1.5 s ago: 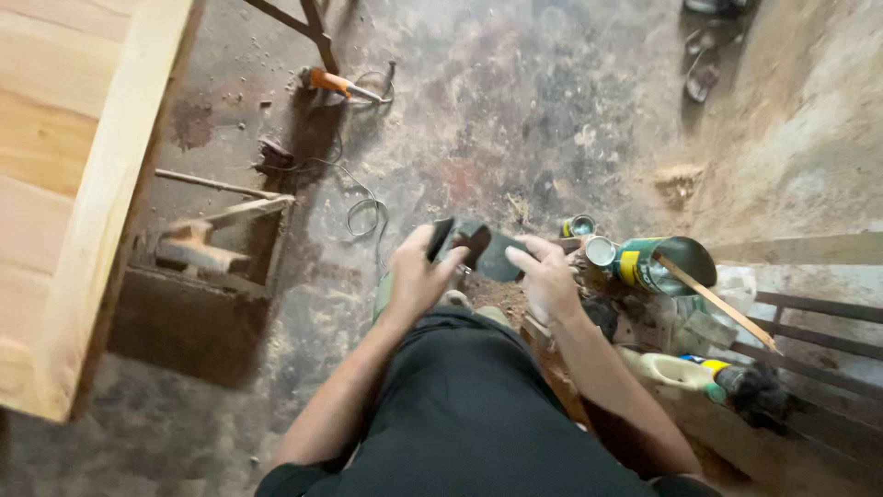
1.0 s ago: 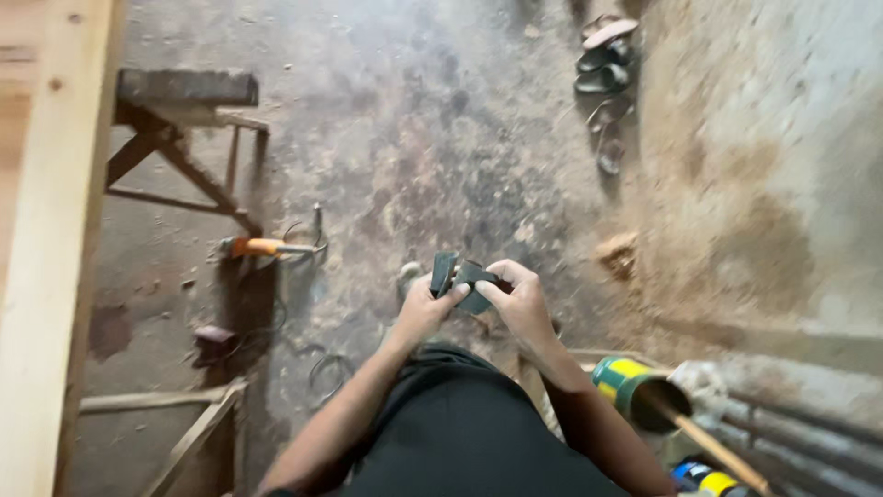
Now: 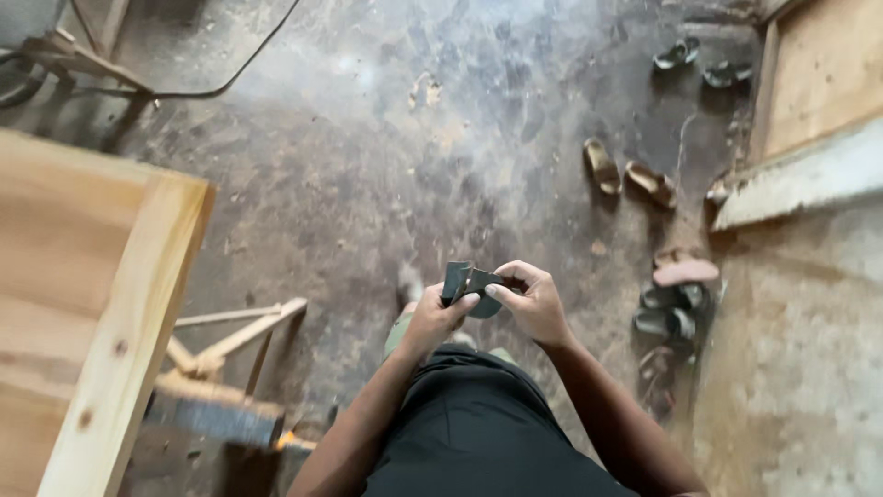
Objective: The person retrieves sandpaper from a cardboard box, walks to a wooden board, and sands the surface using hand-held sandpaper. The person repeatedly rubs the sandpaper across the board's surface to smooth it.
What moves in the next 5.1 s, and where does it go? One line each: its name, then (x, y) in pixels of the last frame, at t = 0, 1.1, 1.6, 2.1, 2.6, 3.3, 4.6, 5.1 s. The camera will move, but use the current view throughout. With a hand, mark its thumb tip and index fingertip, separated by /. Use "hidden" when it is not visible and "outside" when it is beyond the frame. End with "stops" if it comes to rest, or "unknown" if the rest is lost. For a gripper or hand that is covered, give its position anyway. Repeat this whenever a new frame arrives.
thick folded grey sandpaper pad: (454, 283) outside outside outside outside outside outside outside
small dark sandpaper sheet with tan backing: (484, 291) outside outside outside outside outside outside outside
left hand: (474, 297)/(476, 295) outside outside outside outside outside outside outside
right hand: (492, 286)/(492, 280) outside outside outside outside outside outside outside

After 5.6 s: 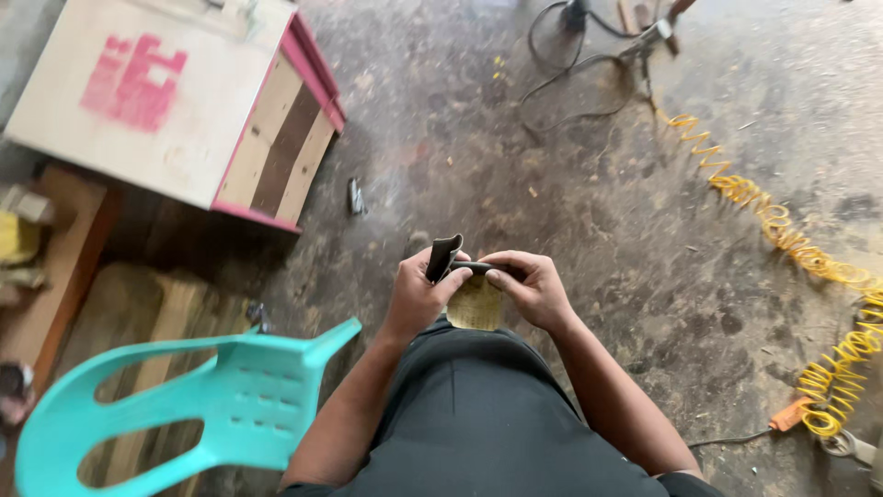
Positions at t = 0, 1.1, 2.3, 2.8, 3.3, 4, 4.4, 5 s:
thick folded grey sandpaper pad: (443, 258) outside outside outside outside stops
small dark sandpaper sheet with tan backing: (475, 294) outside outside outside outside outside stops
left hand: (465, 271)/(466, 260) outside outside outside outside outside stops
right hand: (490, 274)/(482, 264) outside outside outside outside outside outside outside

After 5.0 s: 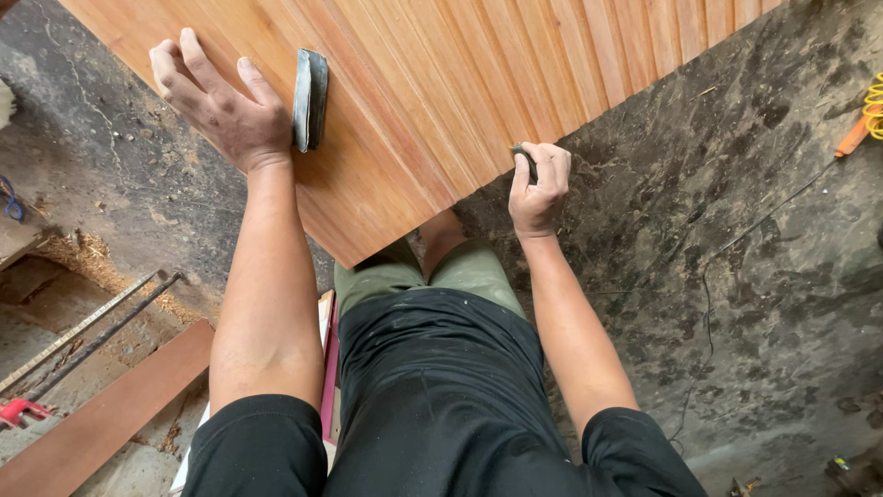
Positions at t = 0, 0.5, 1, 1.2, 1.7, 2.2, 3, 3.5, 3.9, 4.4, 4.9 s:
small dark sandpaper sheet with tan backing: (524, 157) (520, 163) (502, 131) (508, 144) (514, 147) (493, 109) (494, 111) (497, 121) (468, 62) (453, 34) (471, 72)
left hand: (246, 72)/(183, 31) (246, 70)/(184, 31) (244, 74)/(182, 31) (244, 76)/(181, 32) (243, 73)/(184, 33) (243, 75)/(182, 36) (243, 77)/(180, 31) (243, 69)/(179, 31) (246, 68)/(180, 32) (265, 80)/(198, 30) outside
right hand: (520, 155)/(524, 147) (513, 155)/(519, 152) (502, 140)/(506, 137) (504, 139)/(506, 136) (508, 131)/(512, 133) (504, 127)/(507, 128) (503, 132)/(505, 132) (502, 135)/(504, 135) (473, 90)/(478, 91) (460, 69)/(456, 68) (487, 94)/(481, 97)

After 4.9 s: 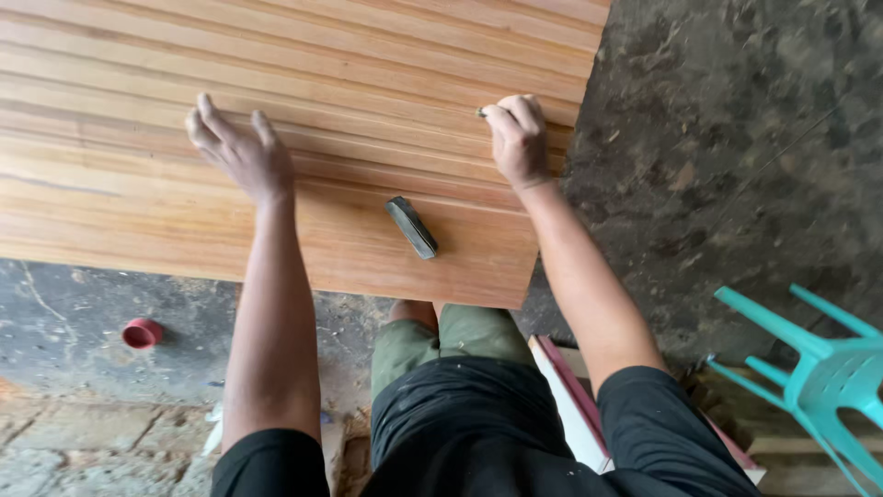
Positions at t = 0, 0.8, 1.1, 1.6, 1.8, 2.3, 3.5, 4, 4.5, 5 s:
small dark sandpaper sheet with tan backing: (484, 112) (451, 105) (514, 109) (539, 117) (492, 116) (594, 135) (540, 124) (529, 120) (469, 104) (420, 95)
left hand: (255, 118)/(198, 96) (214, 109)/(161, 95) (215, 111)/(161, 96) (214, 112)/(162, 99) (214, 112)/(161, 95) (211, 117)/(158, 99) (212, 118)/(162, 103) (213, 119)/(160, 104) (223, 117)/(166, 96) (230, 118)/(170, 93)
right hand: (506, 113)/(505, 118) (471, 110)/(471, 116) (496, 103)/(494, 109) (540, 116)/(539, 117) (512, 120)/(512, 122) (602, 134)/(602, 134) (540, 122)/(539, 128) (523, 117)/(521, 120) (459, 99)/(460, 102) (417, 87)/(417, 94)

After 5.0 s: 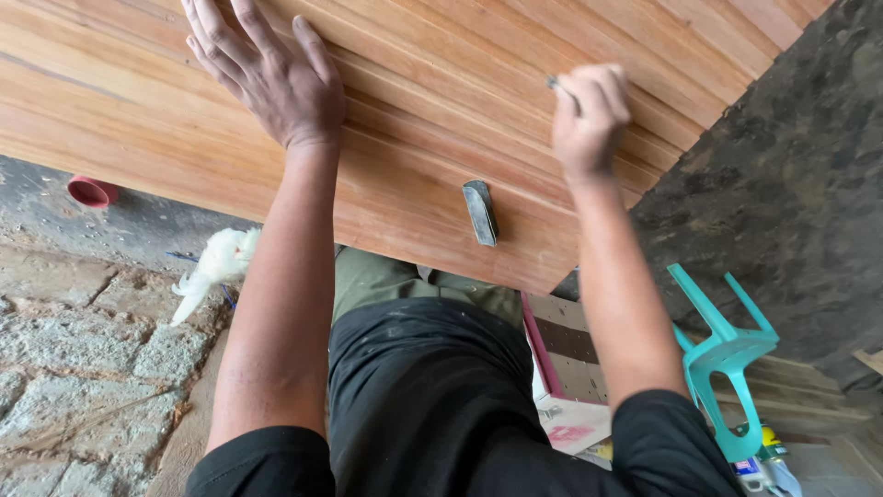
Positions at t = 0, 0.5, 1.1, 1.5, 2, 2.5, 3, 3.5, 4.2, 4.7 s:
small dark sandpaper sheet with tan backing: (555, 83) (533, 71) (447, 24) (422, 10) (437, 20) (432, 21) (414, 14) (457, 31) (552, 88) (574, 96)
left hand: (295, 25)/outside (304, 20)/outside (308, 23)/outside (297, 20)/outside (429, 25)/(442, 4) (406, 26)/(432, 20) (409, 18)/(418, 11) (444, 44)/(459, 30) (531, 96)/(549, 85) (555, 109)/(572, 100)
right hand: (551, 66)/(549, 77) (538, 65)/(536, 72) (465, 23)/(460, 39) (482, 50)/(512, 15) (583, 131)/(640, 132) (583, 138)/(640, 133) (584, 135)/(639, 132) (585, 132)/(641, 129) (590, 132)/(643, 130) (591, 127)/(644, 129)

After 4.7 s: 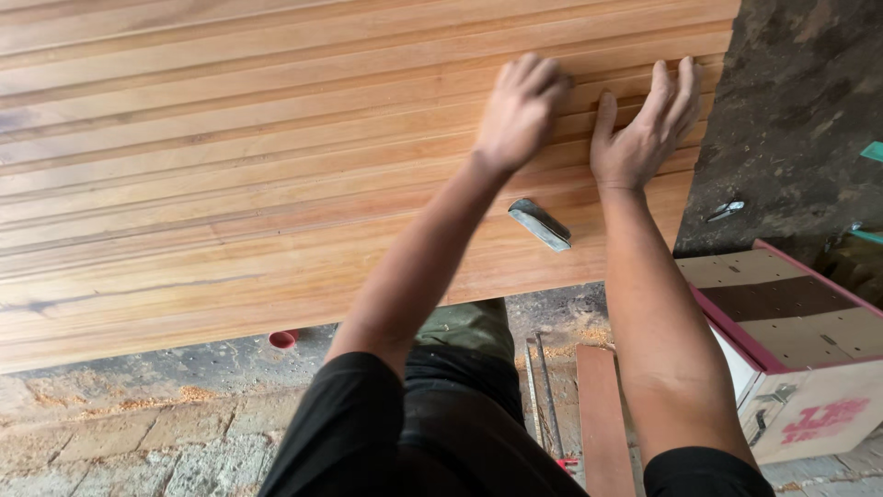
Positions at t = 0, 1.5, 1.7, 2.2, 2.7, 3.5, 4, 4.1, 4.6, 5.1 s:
small dark sandpaper sheet with tan backing: (566, 81) (533, 85) (462, 96) (400, 106) (457, 96) (382, 112) (292, 128) (345, 119) (358, 115) (331, 121)
left hand: (554, 103)/(564, 87) (514, 94)/(531, 83) (453, 100)/(461, 91) (392, 105)/(397, 100) (447, 103)/(454, 87) outside (5, 171)/outside (7, 173)/outside (11, 170)/outside (17, 169)/outside
right hand: (606, 92)/(662, 62) (606, 94)/(663, 62) (603, 96)/(661, 64) (603, 96)/(660, 65) (611, 106)/(660, 71) (383, 103)/(382, 105) (298, 117)/(307, 126) (328, 111)/(338, 119) (346, 109)/(342, 112) (317, 112)/(314, 117)

